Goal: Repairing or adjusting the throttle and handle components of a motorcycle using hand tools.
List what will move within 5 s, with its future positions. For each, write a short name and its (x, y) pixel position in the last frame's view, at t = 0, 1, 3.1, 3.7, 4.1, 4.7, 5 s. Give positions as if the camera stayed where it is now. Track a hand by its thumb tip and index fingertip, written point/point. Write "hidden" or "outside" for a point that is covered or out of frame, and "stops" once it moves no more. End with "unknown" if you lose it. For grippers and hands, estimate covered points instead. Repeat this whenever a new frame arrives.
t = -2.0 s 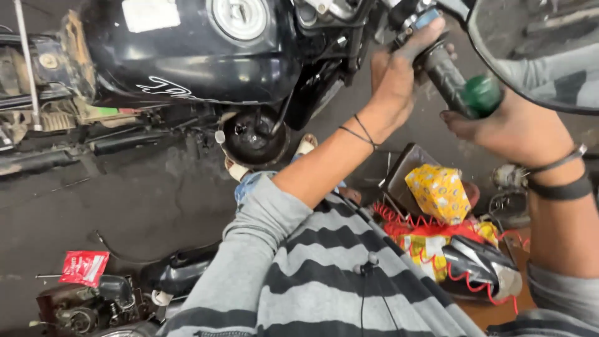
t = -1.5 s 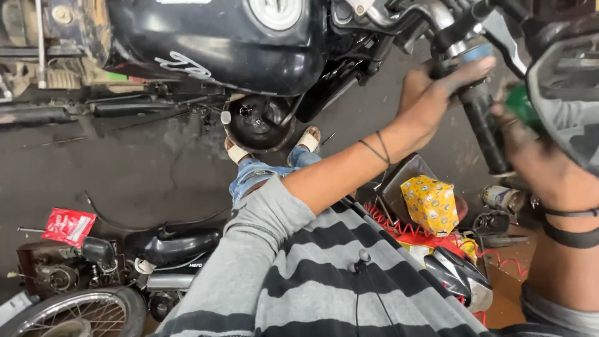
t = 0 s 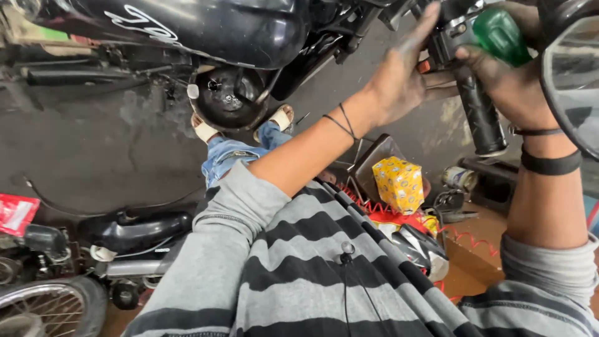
green-handled screwdriver: (499, 37) (494, 33) hidden outside outside outside outside
black switch housing half with red button: (440, 47) (435, 65) (434, 61) stops
black switch housing half: (465, 33) (471, 37) hidden (510, 13) (501, 20) stops
left hand: (426, 12)/(458, 19) (423, 29)/(446, 70) (417, 33)/(427, 69) (416, 33)/(431, 68) (421, 32)/(427, 71) stops
right hand: (466, 62)/(499, 25) (462, 64)/(483, 49) unknown

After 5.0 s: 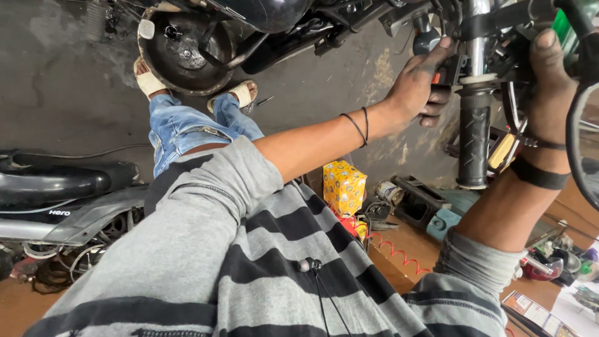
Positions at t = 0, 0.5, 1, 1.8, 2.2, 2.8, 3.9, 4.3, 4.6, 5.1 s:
green-handled screwdriver: (565, 30) (555, 43) (554, 51) (538, 75) (540, 77) (519, 97) (487, 151) (493, 163) (489, 153) (501, 166)
black switch housing half with red button: (448, 71) (441, 72) (441, 71) (449, 79) (447, 81) (445, 79) (445, 77) (438, 79) (437, 79) (433, 83)
black switch housing half: (511, 56) (510, 54) (513, 55) (504, 68) (505, 68) (501, 69) (499, 52) stops
left hand: (446, 36)/(435, 80) (440, 39)/(423, 82) (441, 38)/(420, 81) (438, 78)/(457, 60) (439, 80)/(461, 55) (454, 84)/(459, 68) (478, 47)/(467, 61) (468, 76)/(451, 64) (479, 43)/(453, 62) (464, 56)/(447, 63)
right hand: (543, 39)/(549, 24) (525, 50)/(540, 42) (525, 58)/(542, 47) (510, 85)/(547, 69) (508, 78)/(541, 61) (491, 93)/(529, 77) (453, 149)/(480, 136) (457, 159)/(475, 151) (457, 143)/(485, 142) (472, 148)/(493, 146)

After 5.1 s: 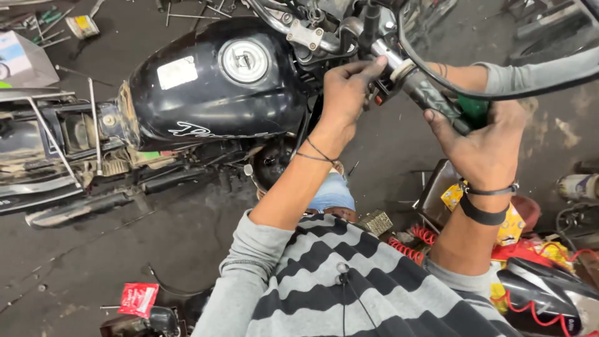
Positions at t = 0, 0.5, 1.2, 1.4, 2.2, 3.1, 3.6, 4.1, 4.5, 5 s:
green-handled screwdriver: (474, 110) (483, 109) (489, 104) (490, 102) (499, 93) (495, 86) (488, 85) (487, 87) stops
handlebar with black throttle grip: (434, 100) (435, 101) (435, 97) (433, 97) (443, 93) (438, 85) (433, 87) stops
black switch housing half with red button: (383, 89) (380, 81) (379, 83) (378, 82) (378, 76) (371, 74) (379, 76) stops
left hand: (382, 60)/(384, 70) (391, 89)/(385, 71) (385, 99)/(378, 67) (386, 97)/(378, 65) (386, 92)/(372, 61) (380, 86)/(382, 56) (385, 71)/(394, 63) (385, 77)/(391, 58) (390, 81)/(394, 59) (385, 84)/(391, 65)
right hand: (431, 114)/(450, 100) (436, 108)/(461, 87) (447, 104)/(472, 97) (446, 102)/(470, 97) (464, 106)/(496, 82) (461, 90)/(507, 66) (451, 85)/(475, 84) (452, 90)/(474, 85) (452, 88)/(472, 88) (455, 88)/(472, 93)

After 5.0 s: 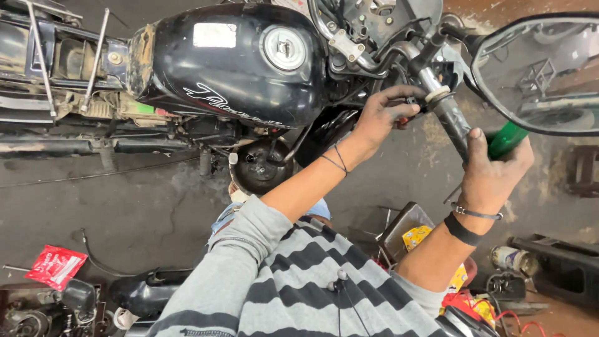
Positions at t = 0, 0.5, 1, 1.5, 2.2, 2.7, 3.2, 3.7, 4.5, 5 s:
left hand: (415, 110)/(423, 96) (414, 110)/(419, 84) (415, 111)/(420, 87) (415, 110)/(423, 98) stops
right hand: (476, 131)/(489, 139) (476, 135)/(496, 134) (479, 135)/(500, 135) (480, 135)/(495, 137) (480, 135)/(505, 135) (480, 136)/(514, 132) (481, 138)/(504, 135) (481, 137)/(508, 135) (482, 135)/(518, 131) (481, 134)/(505, 133)

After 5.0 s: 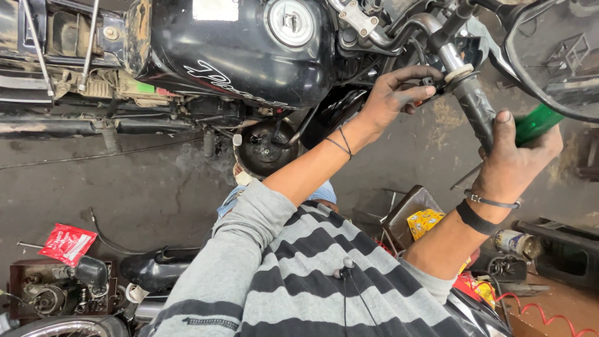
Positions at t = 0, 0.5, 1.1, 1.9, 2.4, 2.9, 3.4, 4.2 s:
right hand: (502, 118)/(528, 117) (502, 122)/(537, 117) (501, 122)/(537, 117) (502, 118)/(538, 115) (502, 120)/(534, 118) (501, 123)/(539, 116) (503, 121)/(540, 115) (506, 118)/(547, 116)

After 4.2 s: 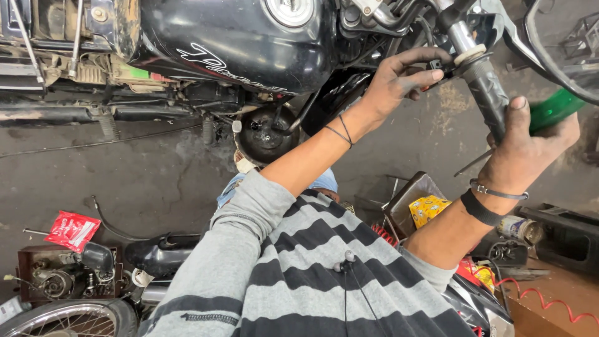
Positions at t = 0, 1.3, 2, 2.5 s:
green-handled screwdriver: (550, 110) (553, 111) (551, 112) (538, 122)
right hand: (517, 104)/(562, 102) (521, 105)/(562, 103) (520, 106)/(558, 107) (511, 118)/(547, 116)

